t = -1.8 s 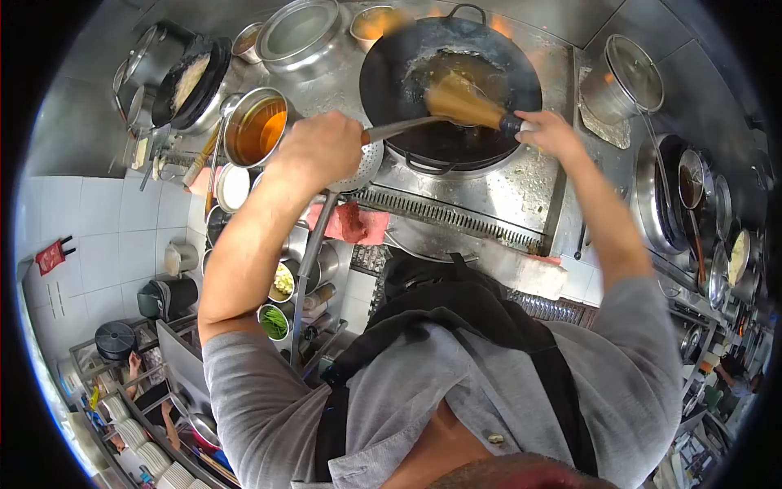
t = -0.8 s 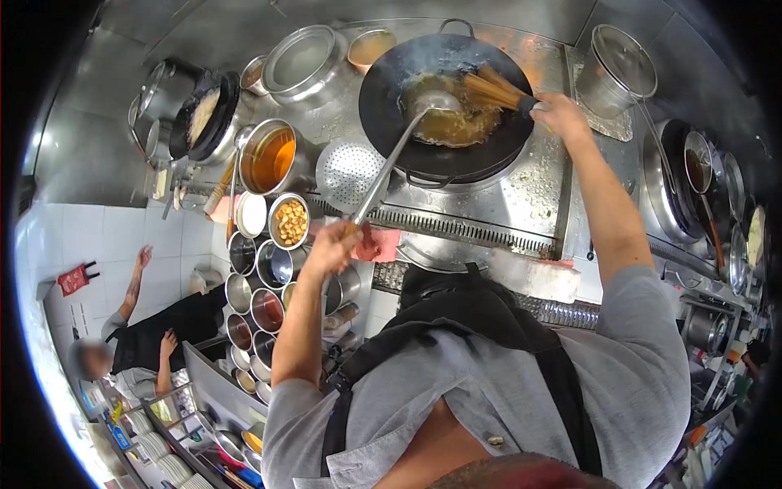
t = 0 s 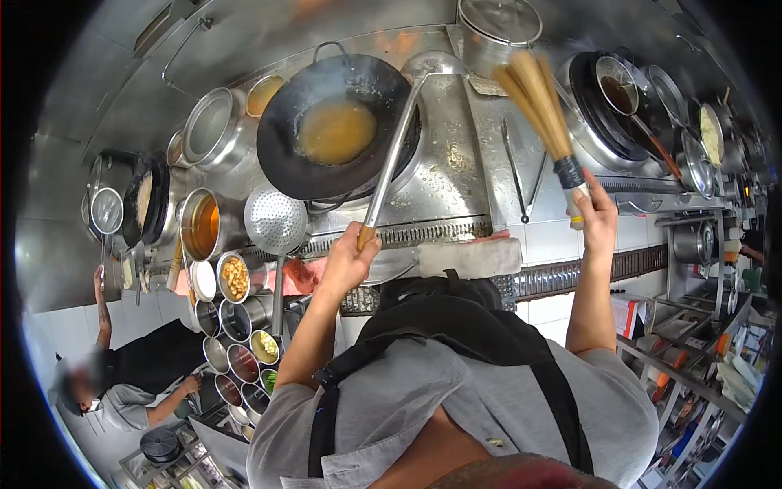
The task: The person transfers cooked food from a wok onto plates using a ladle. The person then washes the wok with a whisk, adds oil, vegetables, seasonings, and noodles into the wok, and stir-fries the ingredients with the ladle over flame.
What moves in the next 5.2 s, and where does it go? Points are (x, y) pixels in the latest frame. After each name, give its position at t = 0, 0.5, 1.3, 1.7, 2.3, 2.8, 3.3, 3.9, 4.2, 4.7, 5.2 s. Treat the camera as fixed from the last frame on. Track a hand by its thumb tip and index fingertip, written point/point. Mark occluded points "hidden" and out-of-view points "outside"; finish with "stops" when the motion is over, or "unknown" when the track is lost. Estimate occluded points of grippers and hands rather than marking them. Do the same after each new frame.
large black wok: (336, 127) (336, 127) (336, 127) (336, 127) (333, 128) (322, 148) (295, 146) (321, 143) (302, 155) (328, 133) (331, 121)
long steel ladle with wooden handle: (396, 149) (428, 174) (447, 180) (447, 180) (447, 180) (447, 180) (447, 180) (447, 180) (447, 180) (447, 180) (464, 161)
bamboo wok brush: (546, 126) (508, 133) (348, 115) (314, 155) (361, 85) (368, 166) (373, 177) (357, 200) (412, 152) (473, 214) (460, 200)
small dark red cloth: (299, 276) (299, 276) (293, 274) (298, 275) (324, 210) (289, 231) (232, 208) (262, 235) (256, 243) (314, 213) (284, 240)
left hand: (377, 241)/(368, 239) (407, 232)/(400, 229) (294, 276)/(280, 270) (300, 275)/(290, 268) (313, 195)/(322, 198) (291, 227)/(291, 217) (236, 211)/(238, 205) (270, 246)/(251, 228) (264, 250)/(254, 236) (316, 210)/(311, 206) (282, 234)/(282, 232)
right hand: (570, 193)/(575, 169) (528, 189)/(536, 169) (355, 111)/(352, 98) (324, 156)/(319, 139) (373, 96)/(368, 79) (408, 165)/(396, 146) (426, 206)/(422, 183) (400, 217)/(396, 202) (453, 184)/(452, 163) (475, 264)/(478, 241) (458, 227)/(467, 211)

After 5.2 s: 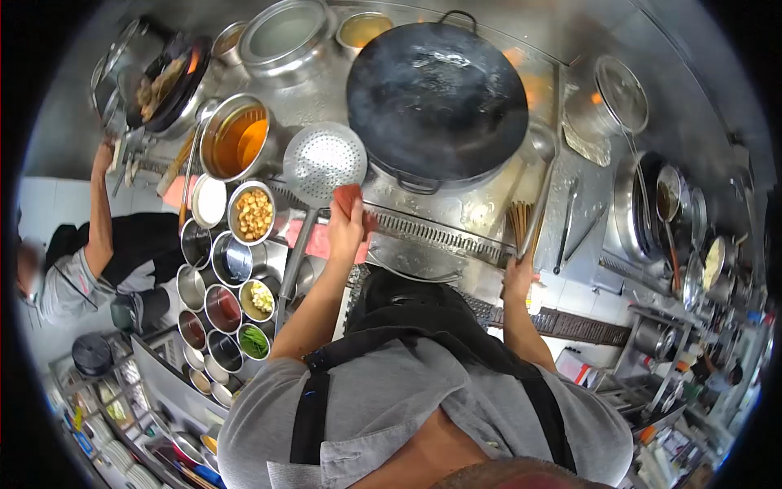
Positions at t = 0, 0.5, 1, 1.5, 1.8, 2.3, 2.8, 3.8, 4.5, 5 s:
long steel ladle with wooden handle: (541, 202) (355, 88) (277, 135) (363, 116) (463, 151) (470, 138) (480, 159) (526, 175) (484, 147) (484, 152)
small dark red cloth: (348, 202) (338, 232) (339, 238) stops
handful of sliced red onion: hidden hidden hidden hidden outside (248, 464) (256, 479) (441, 114) (435, 125) (435, 125)
left hand: (358, 198)/(353, 193) (341, 240)/(320, 230) (324, 297)/(302, 284) (333, 382)/(312, 383) (275, 468)/(270, 470) (254, 461)/(244, 460) (244, 482)/(243, 481) (445, 113)/(436, 105) (331, 450)/(325, 447) outside
right hand: (515, 259)/(527, 248) (390, 166)/(381, 128) (297, 169)/(292, 149) (405, 161)/(394, 158) (476, 234)/(477, 205) (471, 188)/(473, 191) (473, 215)/(476, 212) (545, 237)/(545, 215) (517, 215)/(532, 216) (509, 223)/(515, 209)

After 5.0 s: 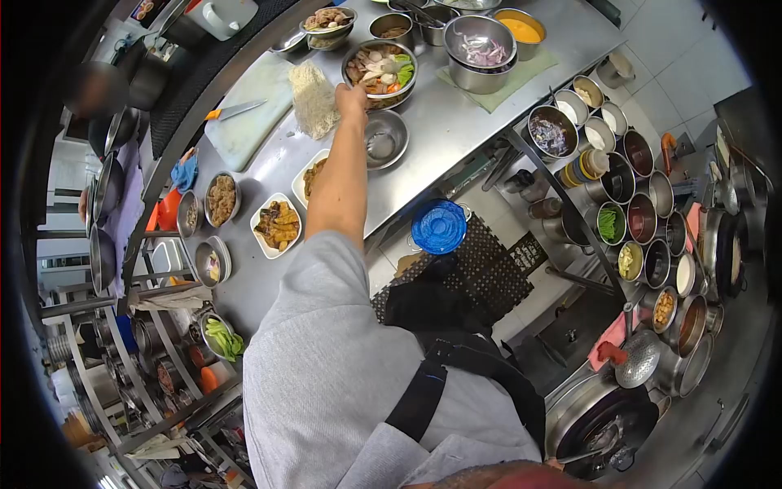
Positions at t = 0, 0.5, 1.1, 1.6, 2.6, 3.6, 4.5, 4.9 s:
long steel ladle with wooden handle: (580, 456) (577, 465) (578, 480) (578, 481) (601, 469) (588, 474) (676, 366) (657, 279)
steel bowl of mixed vegetables and meat: (379, 68) (619, 266) (644, 435) (652, 426) (649, 368) (640, 357) stops
left hand: (360, 89)/(357, 88) (594, 257)/(596, 248) (651, 425)/(654, 420) (654, 414)/(657, 411) (648, 358)/(651, 355) (531, 329)/(539, 316) (598, 178)/(595, 140) (595, 184)/(595, 153)
right hand: (546, 460)/(547, 464) (541, 472)/(550, 473) (536, 487)/(543, 488) outside (573, 478)/(578, 475) (558, 480)/(567, 482) (639, 395)/(643, 391) (634, 325)/(644, 315)

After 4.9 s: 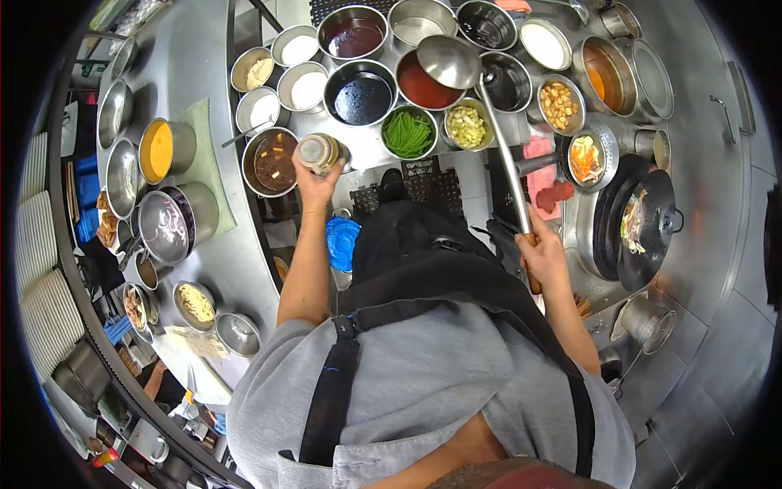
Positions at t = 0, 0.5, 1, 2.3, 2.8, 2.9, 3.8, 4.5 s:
long steel ladle with wooden handle: (503, 149) (487, 150) (609, 214) (642, 281) (560, 176) (547, 175) (586, 191) (643, 284)
squeeze bottle with yellow and blue bands: (321, 153) (319, 130) (528, 100) (604, 220) (331, 145) (308, 144) (319, 156) (319, 156)
left hand: (341, 161)/(307, 141) (335, 136)/(308, 111) (529, 125)/(535, 84) (618, 251)/(624, 203) (360, 154)/(317, 126) (332, 147)/(289, 129) (333, 208)/(310, 193) (378, 198)/(375, 182)
right hand: (519, 239)/(526, 205) (509, 230)/(510, 199) (593, 296)/(591, 265) (610, 303)/(616, 294) (548, 246)/(559, 215) (538, 241)/(550, 211) (587, 256)/(582, 224) (607, 316)/(626, 308)

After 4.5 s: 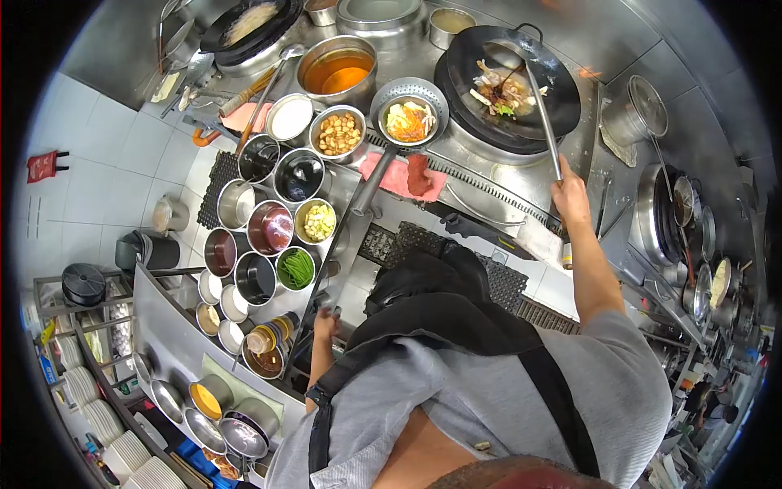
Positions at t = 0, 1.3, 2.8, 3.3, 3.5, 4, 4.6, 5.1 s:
long steel ladle with wooden handle: (545, 120) (297, 282) (569, 124) (529, 240) (462, 290) (345, 245) (355, 269) (414, 304)
left hand: (338, 313)/(330, 306) (372, 374)/(367, 374) (392, 326)/(382, 319) (353, 408)/(340, 411) (356, 421)/(342, 428) stops
right hand: (559, 183)/(563, 154) (347, 293)/(328, 277) (590, 179)/(590, 153) (562, 296)/(552, 280) (509, 317)/(495, 305) (363, 249)/(362, 242) (366, 270)/(367, 273) (452, 306)/(442, 300)

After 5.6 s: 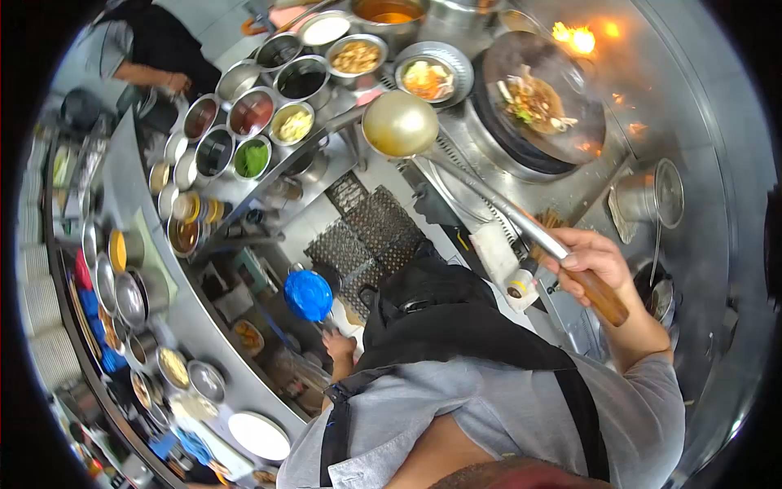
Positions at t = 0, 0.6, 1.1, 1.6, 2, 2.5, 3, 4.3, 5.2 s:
long steel ladle with wooden handle: (495, 202) (576, 111) (559, 111) (393, 47) (317, 31) (311, 26) (266, 33) (213, 70) (203, 83)
small steel sauce spoon: hidden (269, 66) (269, 66) (269, 64) (264, 29) (241, 34) (222, 63) hidden hidden
small steel seasoning spoon: hidden hidden (161, 215) (161, 215) (161, 215) (161, 215) (161, 215) (135, 191) (152, 181)
left hand: (351, 337)/(334, 327) (306, 189)/(298, 175) (243, 59)/(239, 77) (258, 70)/(261, 78) (249, 46)/(245, 53) (231, 48)/(233, 54) (164, 144)/(163, 150) (129, 200)/(132, 200) (144, 188)/(148, 188)
right hand: (573, 260)/(536, 237) (587, 159)/(585, 143) (541, 166)/(558, 148) (372, 83)/(394, 71) (331, 56)/(331, 45) (331, 37)/(327, 41) (291, 41)/(296, 45) (226, 70)/(238, 65) (213, 81)/(224, 80)

